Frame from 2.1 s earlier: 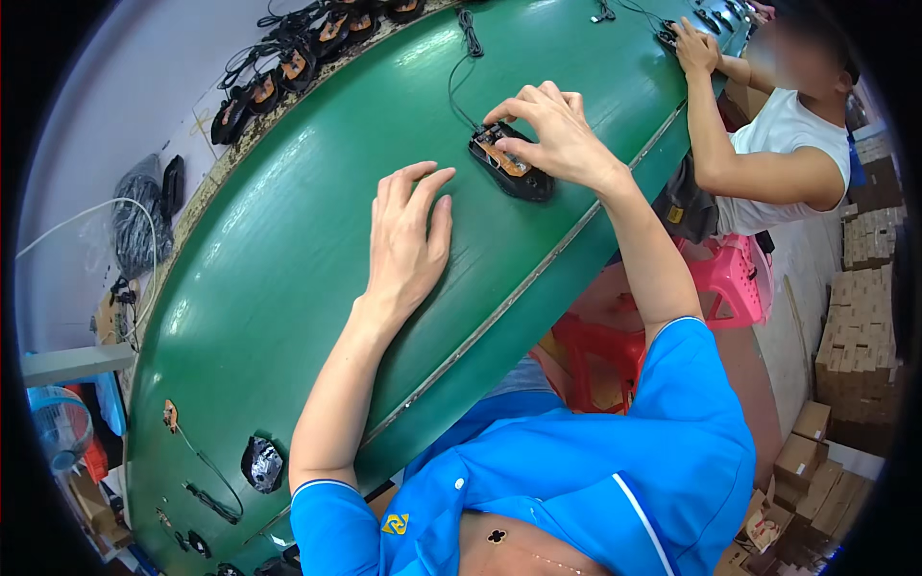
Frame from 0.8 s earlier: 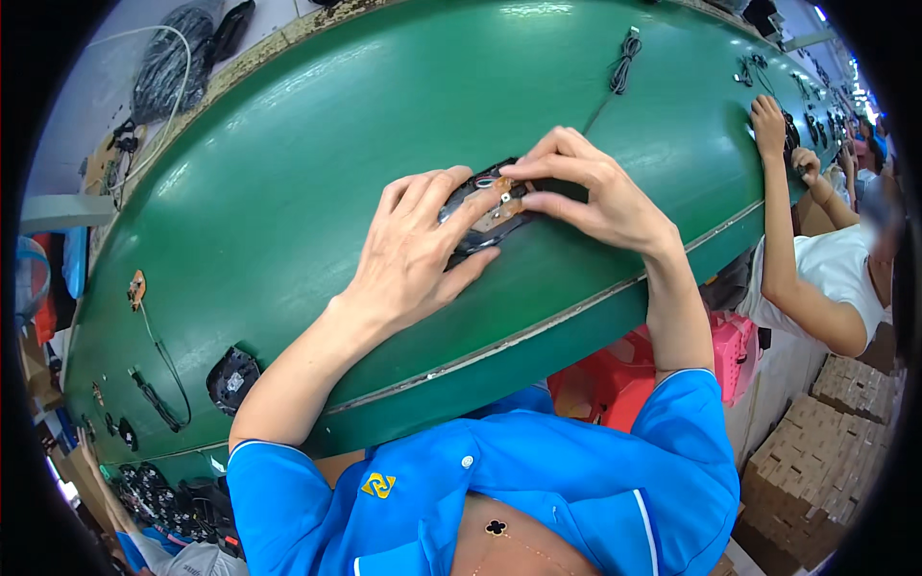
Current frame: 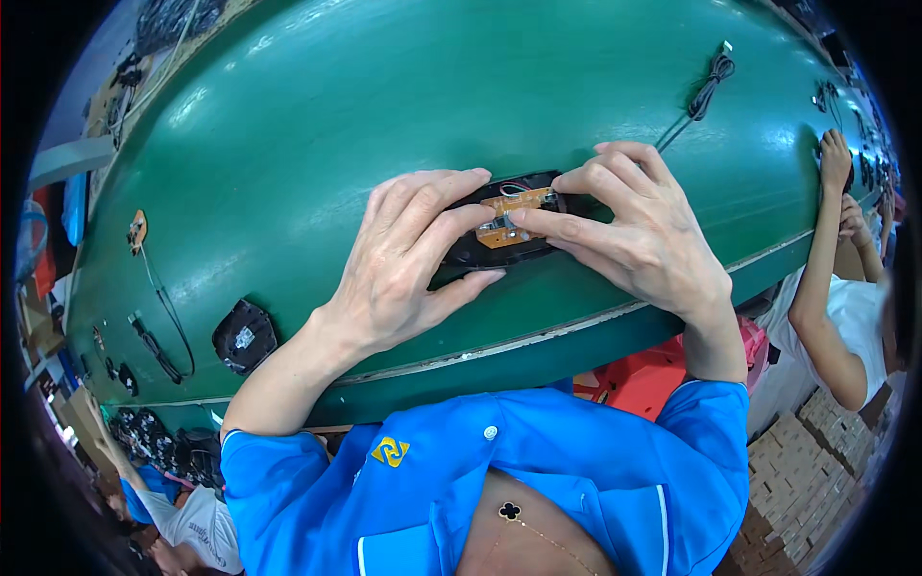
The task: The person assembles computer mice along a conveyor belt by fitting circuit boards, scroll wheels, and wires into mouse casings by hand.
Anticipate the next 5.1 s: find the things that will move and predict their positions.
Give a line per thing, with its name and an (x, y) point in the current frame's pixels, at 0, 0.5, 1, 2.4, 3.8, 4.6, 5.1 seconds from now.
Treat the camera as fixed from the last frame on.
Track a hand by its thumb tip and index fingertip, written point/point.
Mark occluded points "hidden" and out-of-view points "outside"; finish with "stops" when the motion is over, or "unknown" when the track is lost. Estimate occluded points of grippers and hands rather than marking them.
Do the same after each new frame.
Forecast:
black mouse base with wired circuit board: (504, 220) (476, 235) (501, 223) (499, 220) (517, 246) stops
black mouse bottom casing: (245, 337) (245, 337) (245, 337) (245, 337) (298, 300) (287, 322) (289, 338)
orange circuit board with USB cable: (137, 232) (137, 232) (137, 232) (137, 232) (137, 232) (145, 181) (328, 472)
left hand: (480, 270)/(494, 211) (458, 280)/(467, 215) (469, 265)/(497, 203) (411, 253)/(405, 201) (231, 330)/(189, 313) (146, 204)/(150, 204) (250, 287)/(227, 243)
right hand: (562, 231)/(532, 203) (539, 249)/(495, 224) (537, 243)/(502, 223) (544, 225)/(533, 184) (351, 300)/(304, 285) (323, 296)/(271, 270) (279, 274)/(222, 140)

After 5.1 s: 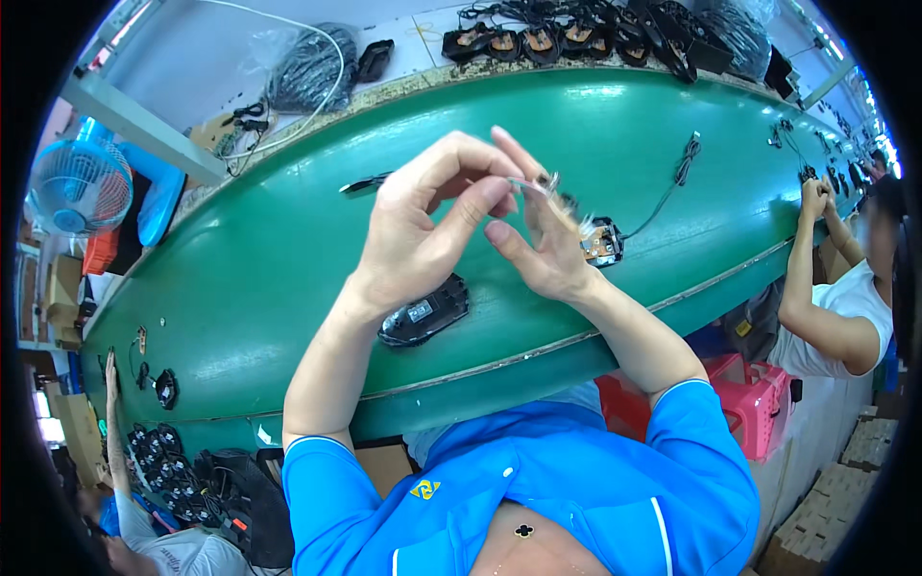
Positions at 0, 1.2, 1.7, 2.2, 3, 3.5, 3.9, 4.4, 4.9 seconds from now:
black mouse bottom casing: (425, 311) (425, 311) (425, 311) (425, 311) (460, 280) (467, 279) (472, 278) (474, 271) (463, 279)
orange circuit board with USB cable: (565, 210) (385, 229) (408, 249) (407, 254) (446, 299) (448, 298) (452, 297) (453, 296) (442, 294)
left hand: (505, 185)/(514, 158) (390, 217)/(420, 223) (392, 223)/(444, 248) (394, 239)/(441, 251) (463, 324)/(459, 281) (464, 323)/(458, 279) (467, 322)/(463, 279) (468, 319)/(464, 276) (457, 320)/(454, 278)
right hand: (477, 219)/(493, 136) (488, 254)/(468, 244) (496, 237)/(480, 229) (486, 234)/(467, 223) (503, 265)/(500, 263) (504, 264)/(504, 266) (504, 259)/(506, 261) (504, 251)/(508, 248) (499, 267)/(515, 261)

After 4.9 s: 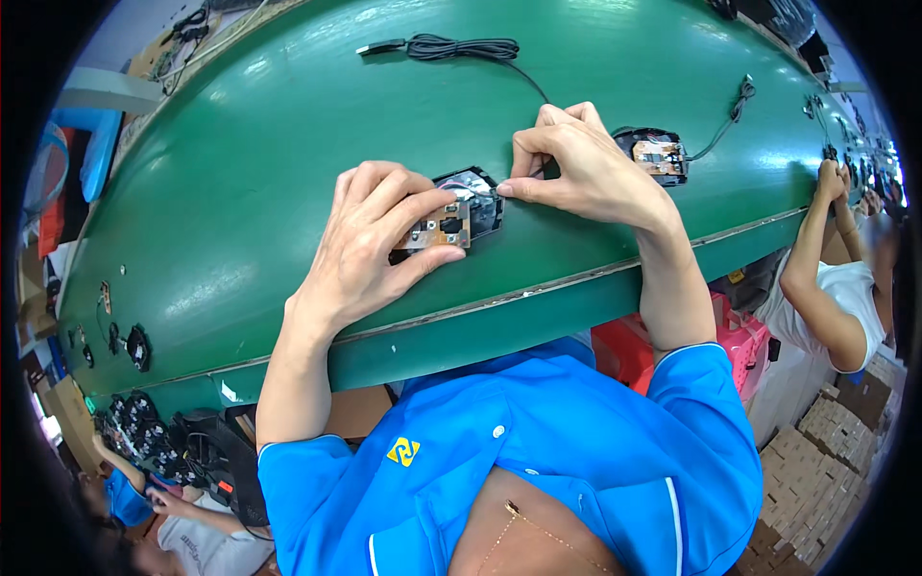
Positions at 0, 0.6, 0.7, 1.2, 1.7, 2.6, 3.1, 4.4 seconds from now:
black mouse bottom casing: (464, 204) (465, 200) (465, 200) (456, 208) (448, 219) (488, 191) (495, 195) (507, 192)
orange circuit board with USB cable: (438, 226) (441, 218) (439, 216) (431, 189) (437, 186) (472, 200) (491, 190) (507, 191)
left hand: (455, 256)/(452, 202) (458, 245)/(456, 194) (460, 247)/(456, 192) (438, 213)/(435, 175) (446, 209)/(442, 174) (492, 226)/(479, 177) (512, 212)/(504, 161) (520, 224)/(520, 166)
right hand: (509, 189)/(528, 183) (510, 182)/(532, 178) (512, 182)/(531, 177) (509, 177)/(534, 176) (462, 210)/(466, 202) (545, 153)/(534, 149) (533, 176)/(516, 164) (537, 213)/(527, 162)

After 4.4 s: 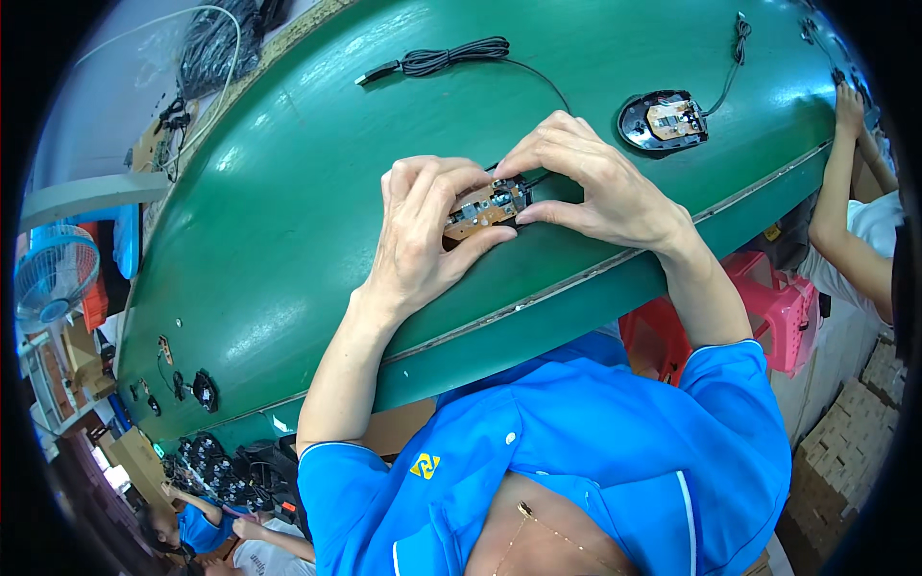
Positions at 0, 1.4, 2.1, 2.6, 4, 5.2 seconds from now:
black mouse bottom casing: (486, 209) (459, 227) (454, 233) (455, 233) (467, 230) (476, 227)
orange circuit board with USB cable: (486, 207) (472, 220) (468, 224) (466, 226) (467, 227) (476, 224)
left hand: (509, 237)/(491, 179) (439, 241)/(433, 195) (440, 249)/(435, 204) (434, 254)/(435, 209) (452, 249)/(454, 202) (457, 248)/(451, 190)
right hand: (524, 222)/(497, 174) (521, 224)/(486, 207) (512, 225)/(476, 221) (510, 231)/(476, 225) (516, 235)/(471, 226) (522, 245)/(485, 223)

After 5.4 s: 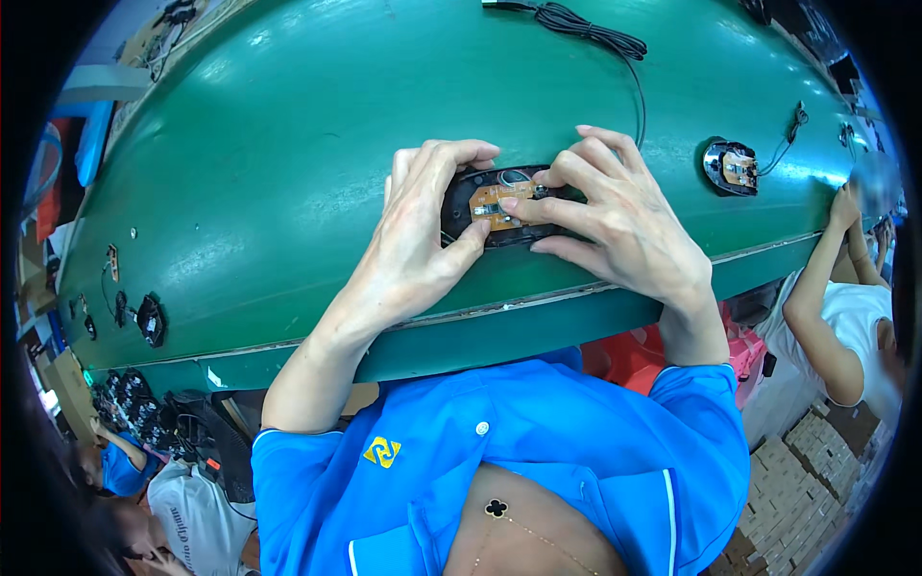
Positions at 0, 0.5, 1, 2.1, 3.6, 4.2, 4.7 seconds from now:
black mouse bottom casing: (500, 206) (465, 202) (480, 200) (493, 194) (494, 201) (495, 195) (501, 189)
left hand: (474, 225)/(488, 160) (445, 223)/(453, 163) (457, 215)/(467, 163) (498, 212)/(504, 185) (492, 214)/(503, 189) (497, 210)/(508, 186) (498, 200)/(509, 176)
right hand: (547, 238)/(518, 203) (509, 244)/(487, 178) (515, 240)/(495, 162) (530, 227)/(515, 152) (553, 198)/(550, 183) (549, 189)/(549, 173) (540, 138)/(541, 124)

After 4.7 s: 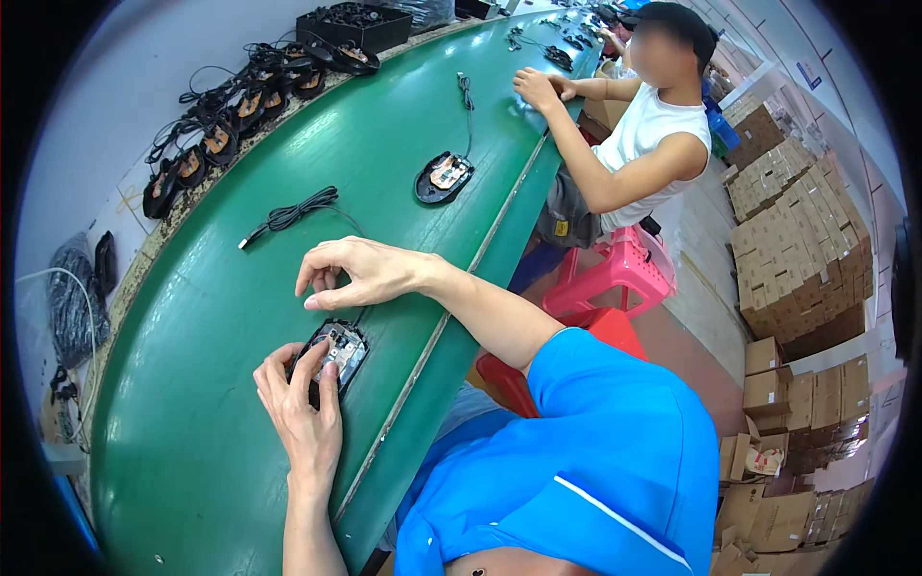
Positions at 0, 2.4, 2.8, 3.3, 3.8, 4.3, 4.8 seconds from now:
black mouse bottom casing: (329, 361) (337, 337) stops
orange circuit board with USB cable: (336, 356) (343, 328) stops
right hand: (314, 307)/(310, 297) (326, 487)/(317, 500) (390, 539)/(382, 544) (377, 544)/(364, 546) (374, 544)/(358, 546) (387, 542)/(355, 561) (382, 540)/(329, 547)

